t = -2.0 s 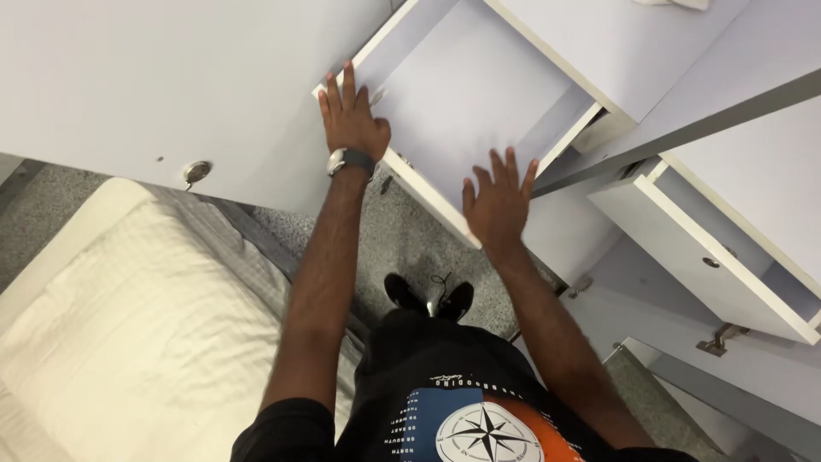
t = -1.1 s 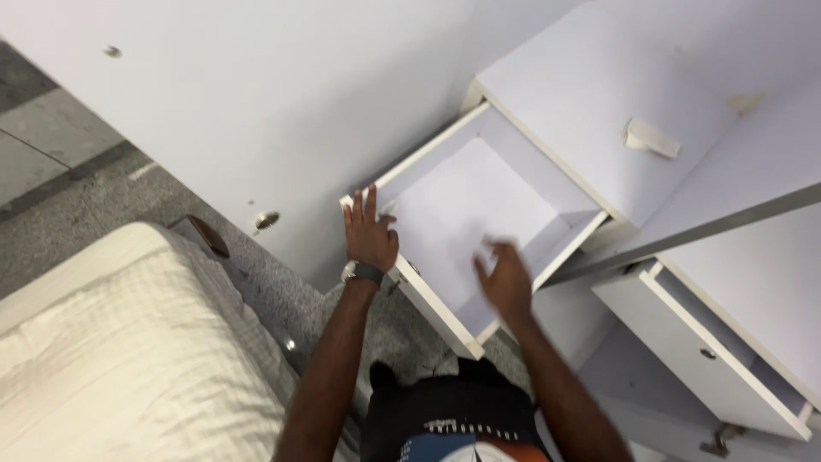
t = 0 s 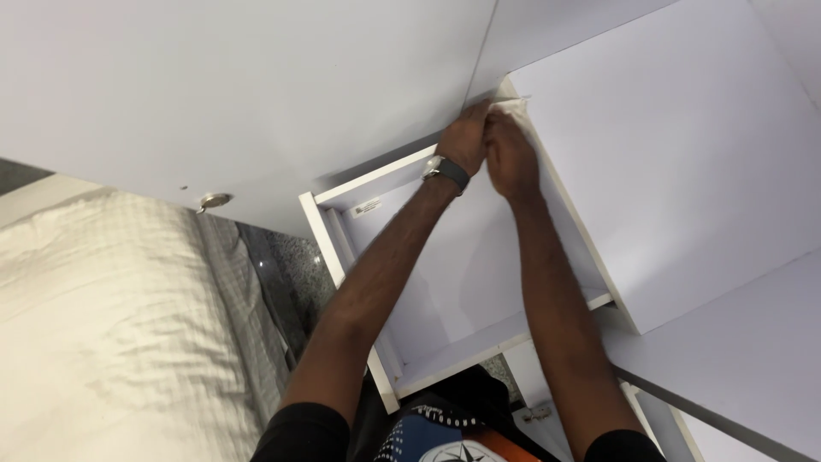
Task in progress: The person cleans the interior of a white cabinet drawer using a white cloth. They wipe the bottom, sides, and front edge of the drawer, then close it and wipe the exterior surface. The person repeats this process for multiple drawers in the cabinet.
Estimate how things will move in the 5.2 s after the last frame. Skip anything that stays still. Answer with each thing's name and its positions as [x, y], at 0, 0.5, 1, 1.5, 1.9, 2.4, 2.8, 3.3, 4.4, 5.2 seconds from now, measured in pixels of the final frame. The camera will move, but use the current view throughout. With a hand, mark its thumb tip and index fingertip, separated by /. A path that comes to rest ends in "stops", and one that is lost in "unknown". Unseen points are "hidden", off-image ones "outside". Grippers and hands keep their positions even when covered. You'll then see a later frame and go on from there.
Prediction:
folded white cloth: [509, 109] [490, 123] [348, 158] [284, 173] [275, 190] [303, 205] [322, 311] [361, 435] [552, 209] [558, 235]
left hand: [485, 127]/[489, 98] [472, 137]/[485, 129] [389, 168]/[393, 161] [348, 164]/[350, 162] [322, 176]/[329, 177] [332, 200]/[347, 197] [342, 262]/[360, 258] [347, 337]/[372, 330] [521, 235]/[528, 221] [507, 254]/[509, 254]
right hand: [491, 138]/[491, 121] [491, 130]/[488, 117] [395, 162]/[387, 152] [351, 168]/[344, 156] [336, 189]/[343, 182] [339, 214]/[339, 214] [349, 281]/[346, 280] [355, 358]/[357, 352] [532, 241]/[542, 232] [521, 259]/[525, 245]

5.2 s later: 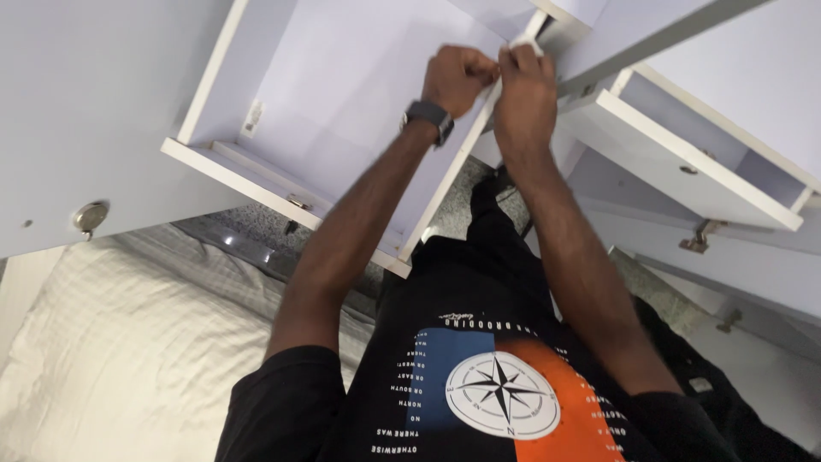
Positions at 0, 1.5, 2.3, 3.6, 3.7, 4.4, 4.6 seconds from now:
folded white cloth: [516, 49] [479, 131] [435, 125] outside outside outside outside
left hand: [492, 72]/[494, 70] [469, 137]/[470, 131] [425, 141]/[429, 137] [452, 20]/outside [444, 26]/outside outside outside
right hand: [508, 71]/[504, 51] [485, 139]/[476, 124] [432, 144]/[442, 142] [462, 20]/[469, 5] [460, 21]/outside outside outside

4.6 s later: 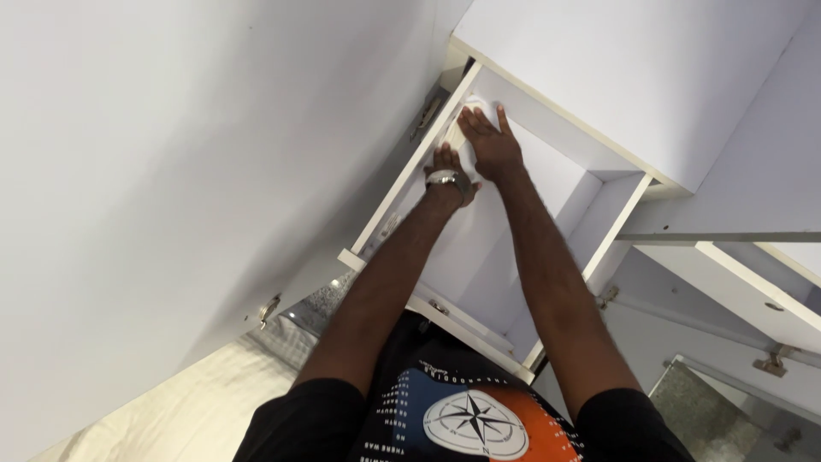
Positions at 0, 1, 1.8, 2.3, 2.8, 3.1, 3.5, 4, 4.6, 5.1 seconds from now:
folded white cloth: [464, 126] [433, 180] [548, 235] [550, 264] [513, 319] [485, 333] [471, 328] [436, 295] [436, 298] [485, 364]
left hand: [479, 182]/[453, 148] [455, 233]/[436, 211] [520, 290]/[538, 241] [521, 301]/[539, 267] [512, 315]/[507, 299] [479, 324]/[469, 315] [467, 319]/[464, 317] [434, 278]/[430, 273] [437, 288]/[436, 278] [472, 353]/[475, 345]
right hand: [479, 149]/[460, 119] [454, 211]/[436, 182] [550, 265]/[559, 244] [543, 310]/[552, 292] [515, 333]/[521, 322] [491, 340]/[493, 337] [481, 338]/[475, 328] [444, 304]/[434, 290] [439, 308]/[441, 302] [485, 375]/[486, 366]

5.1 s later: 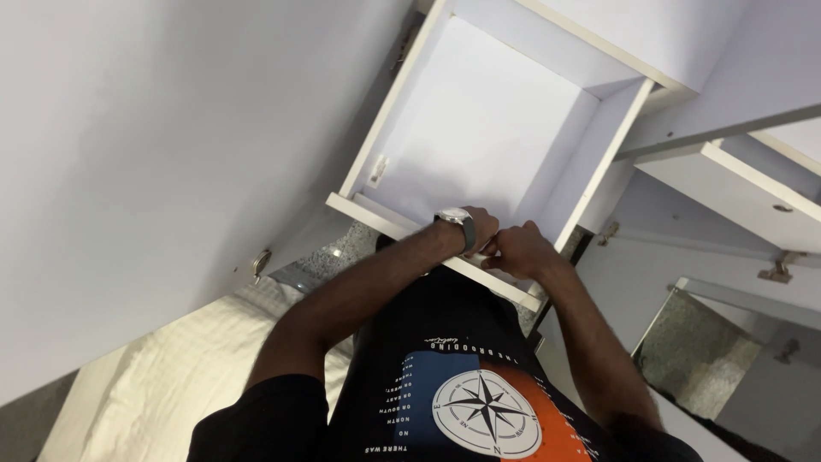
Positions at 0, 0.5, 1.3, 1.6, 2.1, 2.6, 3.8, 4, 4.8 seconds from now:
white wooden drawer with lock: [491, 144] [491, 144] [491, 144] [491, 144] [526, 117] [532, 82] [532, 25] [541, 33] [544, 64]
folded white cloth: [485, 258] [491, 274] [450, 244] [452, 238] [454, 227] [466, 170] [520, 12] [527, 21] [523, 57]
left hand: [472, 249]/[475, 243] [481, 272]/[482, 264] [438, 247]/[435, 243] [435, 241]/[433, 242] [442, 234]/[438, 233] [449, 194]/[462, 185] [508, 42]/[514, 29] [514, 52]/[517, 36] [509, 87]/[518, 68]
right hand: [484, 267]/[485, 260] [500, 285]/[495, 279] [455, 265]/[451, 243] [454, 260]/[455, 247] [458, 247]/[459, 232] [474, 203]/[475, 190] [536, 42]/[534, 28] [542, 52]/[543, 37] [532, 85]/[529, 80]

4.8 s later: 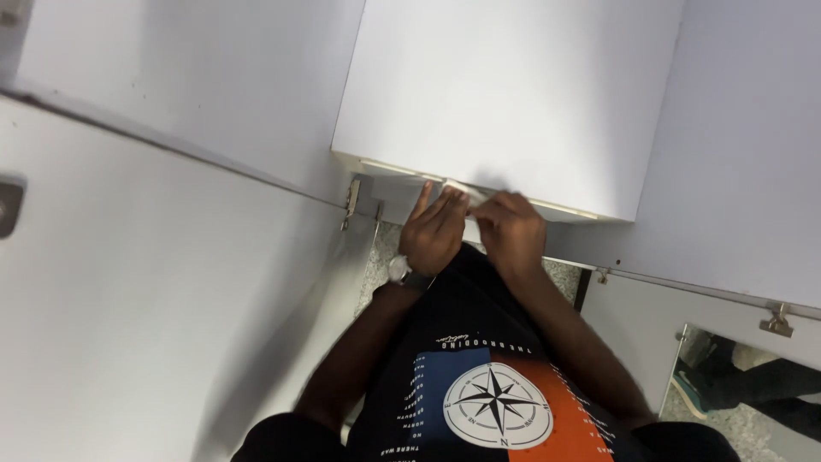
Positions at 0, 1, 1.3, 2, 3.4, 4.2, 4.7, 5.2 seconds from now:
folded white cloth: [464, 194] [410, 104] stops
bunch of black-headed keys: hidden [480, 213] [480, 213] [480, 213] [470, 219] [466, 220] [460, 223] [460, 225]
left hand: [460, 213]/[465, 196] [461, 215]/[464, 142] [462, 197]/[457, 157] [436, 205]/[438, 173] [467, 228]/[469, 215] [468, 223]/[471, 214] [467, 228]/[463, 216] [463, 223]/[463, 215]
right hand: [480, 213]/[475, 211] [499, 217]/[502, 208] [517, 215]/[545, 183] [487, 221]/[500, 220] [466, 218]/[465, 232] [463, 219]/[470, 221] [475, 214]/[467, 223] [465, 215]/[458, 220]

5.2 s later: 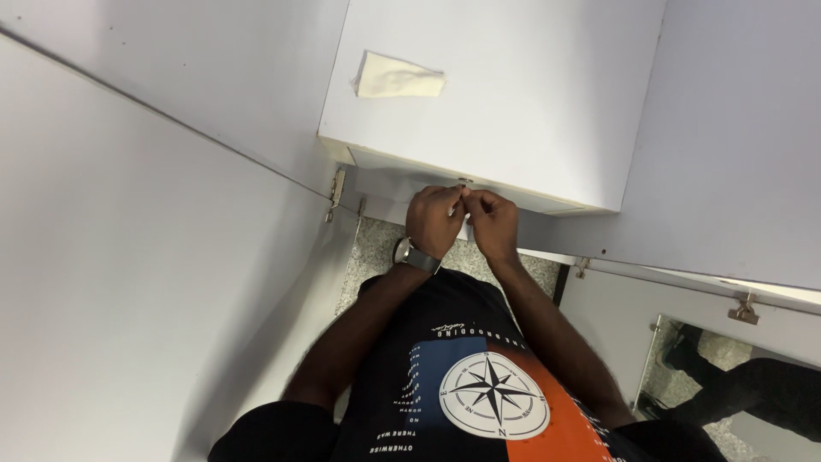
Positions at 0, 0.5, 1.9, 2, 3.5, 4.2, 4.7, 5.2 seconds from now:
folded white cloth: [399, 77] [399, 77] [428, 51] [429, 72] [545, 114] [564, 125] [434, 71] [520, 80]
bunch of black-headed keys: [462, 199] [460, 208] hidden hidden [276, 38] [276, 38] hidden hidden
left hand: [464, 199]/[463, 191] [463, 210]/[455, 217] [395, 43]/[388, 50] [392, 49]/[385, 55] [569, 158]/[570, 119] [546, 171]/[550, 122] [447, 122]/[428, 74] [487, 131]/[507, 79]
right hand: [466, 190]/[458, 197] [465, 199]/[460, 214] [430, 82]/[433, 53] [429, 85]/[431, 67] [557, 144]/[552, 114] [569, 148]/[568, 121] [446, 93]/[434, 64] [515, 112]/[525, 84]

